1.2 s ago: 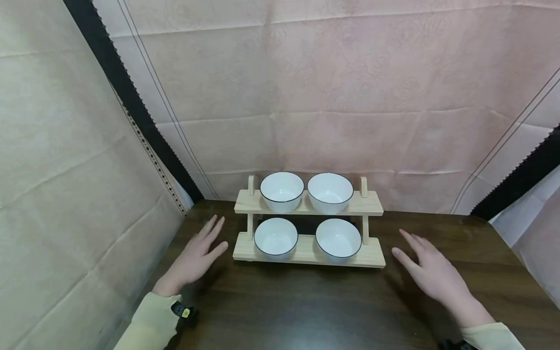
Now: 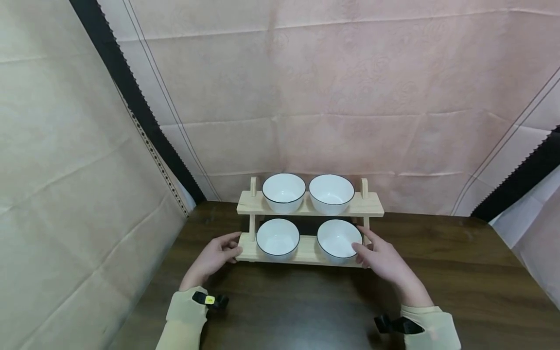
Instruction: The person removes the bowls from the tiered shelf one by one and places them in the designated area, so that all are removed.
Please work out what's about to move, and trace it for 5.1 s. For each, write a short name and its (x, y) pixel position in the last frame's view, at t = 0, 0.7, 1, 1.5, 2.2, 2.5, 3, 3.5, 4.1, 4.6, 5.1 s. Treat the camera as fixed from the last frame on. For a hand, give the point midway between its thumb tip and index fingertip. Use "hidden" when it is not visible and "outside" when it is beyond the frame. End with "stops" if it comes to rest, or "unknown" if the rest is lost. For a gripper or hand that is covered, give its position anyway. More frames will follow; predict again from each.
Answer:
white bowl with dark rim: (339, 241) (339, 241) (339, 241) (340, 242) (340, 245) (338, 248) (337, 255) (340, 259) (334, 278) (329, 287) (327, 291)
right hand: (353, 236) (354, 237) (355, 237) (356, 237) (356, 239) (354, 241) (351, 247) (352, 251) (343, 264) (337, 272) (335, 275)

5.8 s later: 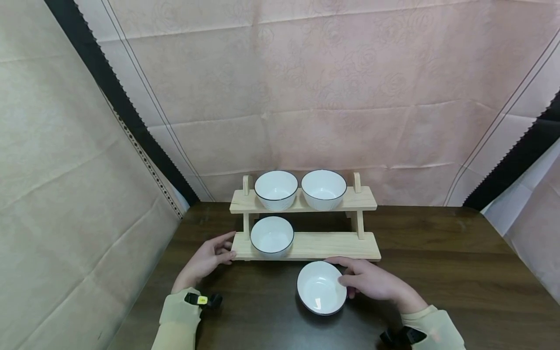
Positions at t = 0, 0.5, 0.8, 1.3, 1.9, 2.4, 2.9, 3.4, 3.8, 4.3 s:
right hand: (328, 271) (327, 270) (327, 270) (327, 270) (326, 271) (327, 271) (330, 271) (333, 268) (339, 259) (336, 250)

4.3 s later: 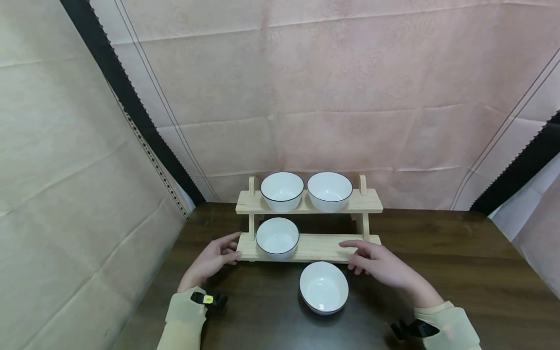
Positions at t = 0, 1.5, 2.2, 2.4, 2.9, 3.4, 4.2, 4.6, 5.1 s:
right hand: (341, 252) (313, 242) (298, 234) (295, 233) (290, 229) stops

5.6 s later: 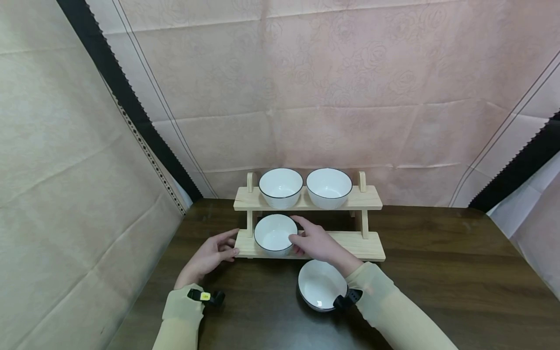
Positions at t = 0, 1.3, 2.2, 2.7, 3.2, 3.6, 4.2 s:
white bowl with dark rim: (276, 234) (279, 234) (282, 240) (290, 244) (301, 247) (311, 252) (325, 256)
right hand: (288, 227) (292, 225) (296, 230) (304, 234) (314, 238) (323, 241) (336, 244)

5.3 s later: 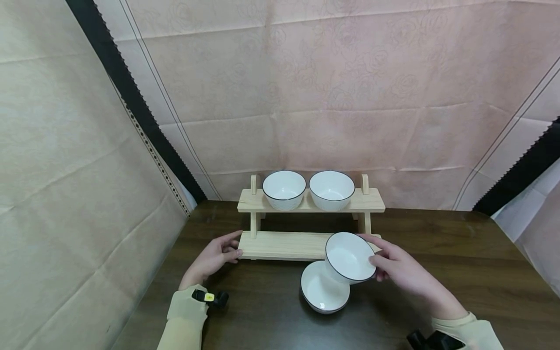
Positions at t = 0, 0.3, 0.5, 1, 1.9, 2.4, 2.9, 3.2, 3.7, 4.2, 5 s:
white bowl with dark rim: (350, 259) (360, 259) (364, 263) (379, 270) (381, 284) (380, 287) stops
right hand: (361, 246) (369, 246) (373, 247) (385, 252) (384, 264) (382, 267) stops

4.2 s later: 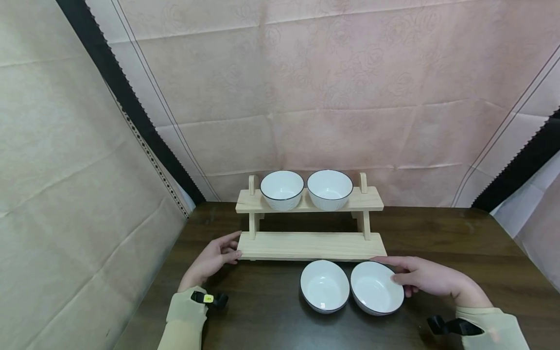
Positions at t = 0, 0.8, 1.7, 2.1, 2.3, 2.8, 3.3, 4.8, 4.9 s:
left hand: (240, 242) (240, 243) (235, 236) (230, 224) (229, 218) (231, 206) (238, 201) (241, 197) (241, 197)
right hand: (379, 268) (379, 269) (388, 267) (385, 248) (380, 240) (368, 212) (357, 186) (343, 185) (343, 185)

